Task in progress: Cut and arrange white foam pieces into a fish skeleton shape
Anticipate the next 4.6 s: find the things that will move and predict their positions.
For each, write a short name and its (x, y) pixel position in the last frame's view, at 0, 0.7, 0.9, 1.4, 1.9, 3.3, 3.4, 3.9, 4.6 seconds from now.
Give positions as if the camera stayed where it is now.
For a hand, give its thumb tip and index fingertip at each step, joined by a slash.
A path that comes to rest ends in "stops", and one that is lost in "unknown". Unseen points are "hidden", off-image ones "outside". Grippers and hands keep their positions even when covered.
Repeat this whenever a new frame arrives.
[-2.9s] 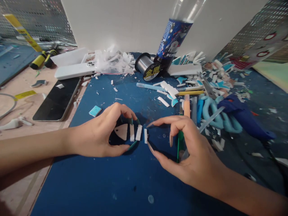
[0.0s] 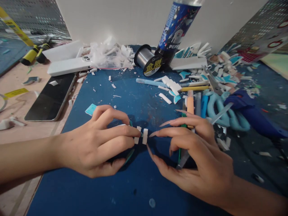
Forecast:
left hand: (120, 151)/(132, 149) (121, 156)/(127, 150) (120, 157)/(127, 151) (121, 154)/(128, 150) (122, 153)/(128, 148) (126, 144)/(127, 127) stops
right hand: (157, 148)/(173, 156) (146, 188)/(154, 185) (143, 187)/(153, 182) (142, 184)/(149, 172) (140, 186)/(150, 180) (153, 146)/(162, 143) stops

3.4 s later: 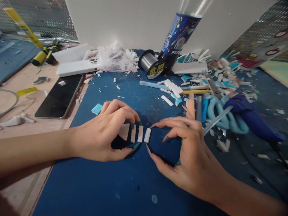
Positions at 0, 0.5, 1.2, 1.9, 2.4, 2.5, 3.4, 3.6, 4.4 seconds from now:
white foam strip: (133, 133) (133, 133) (134, 133) (134, 126) stops
left hand: (130, 143)/(132, 127) (130, 142)/(132, 127) (130, 141)/(132, 126) (130, 152)/(130, 147) (130, 151)/(130, 146) (129, 151)/(131, 145) (128, 149)/(132, 146) (129, 148)/(133, 146) (129, 150)/(130, 147)
right hand: (156, 144)/(166, 141) (158, 144)/(165, 142) (157, 144)/(165, 143) (149, 179)/(159, 179) (145, 183)/(154, 169) (145, 183)/(154, 167) (139, 184)/(154, 169) (144, 181)/(155, 172) (150, 171)/(159, 163)

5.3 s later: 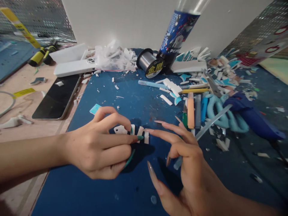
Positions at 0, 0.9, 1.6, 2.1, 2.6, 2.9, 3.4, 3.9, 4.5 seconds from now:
white foam fish head: (121, 130) (121, 130) (121, 130) (121, 130) (122, 126) (123, 129) (123, 130) (121, 128) (125, 133)
white foam strip: (140, 134) (139, 135) (138, 136) (138, 134) (137, 128) (138, 134) (139, 136) (139, 136) (141, 133)
short white foam strip: (146, 137) (146, 137) (146, 137) (146, 137) (144, 130) (149, 134) stops
left hand: (124, 155)/(121, 153) (116, 143)/(112, 151) (125, 148)/(133, 121) (126, 144)/(132, 122) (126, 144)/(132, 121) (126, 144)/(133, 121) (125, 146)/(133, 121) (124, 133)/(132, 118) (126, 141)/(133, 115)
right hand: (155, 169)/(165, 164) (156, 168)/(166, 166) (156, 153)/(171, 165) (154, 150)/(171, 149) (155, 147)/(170, 147) (155, 148)/(170, 145) (148, 160)/(161, 160) (148, 160)/(161, 160) (152, 157)/(161, 155)

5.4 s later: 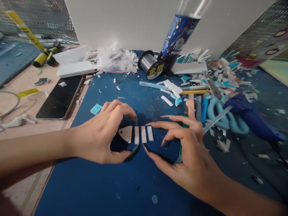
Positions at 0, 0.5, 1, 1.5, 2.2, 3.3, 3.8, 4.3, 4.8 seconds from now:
left hand: (129, 146)/(136, 119) (128, 145)/(135, 120) (128, 146)/(135, 121) (128, 146)/(135, 122) (135, 145)/(140, 122) (135, 141)/(140, 125) (136, 141)/(140, 125) (133, 145)/(140, 121) (134, 145)/(139, 120)
right hand: (154, 144)/(165, 145) (154, 145)/(163, 143) (155, 145)/(164, 145) (155, 146)/(164, 143) (161, 145)/(171, 142) (161, 144)/(171, 142) (162, 144)/(172, 142) (161, 145)/(170, 141) (160, 145)/(170, 142)

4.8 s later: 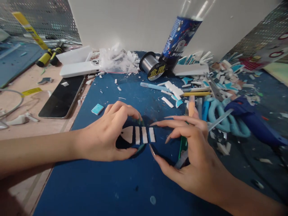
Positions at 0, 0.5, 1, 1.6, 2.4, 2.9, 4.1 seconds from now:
left hand: (133, 145)/(139, 121) (127, 146)/(136, 120) (126, 144)/(135, 120) (127, 144)/(135, 120) (128, 146)/(136, 121) (124, 147)/(134, 122) (111, 166)/(139, 163)
right hand: (159, 147)/(169, 144) (158, 154)/(172, 164) (159, 154)/(173, 163) (159, 156)/(172, 164) (156, 146)/(164, 144) (161, 146)/(168, 143) (175, 142)/(166, 149)

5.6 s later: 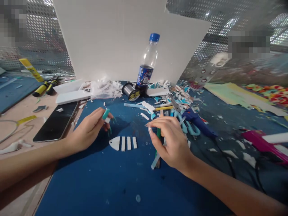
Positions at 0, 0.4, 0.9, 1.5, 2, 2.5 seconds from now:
left hand: (106, 116)/(111, 120) (105, 115)/(110, 113) (128, 163)/(118, 134) (113, 155)/(106, 137) (114, 142)/(113, 127) (161, 114)/(175, 110)
right hand: (152, 132)/(148, 128) (152, 130)/(149, 130) (153, 131)/(150, 133) (153, 130)/(151, 135) (170, 123)/(171, 122) (192, 122)/(197, 111)

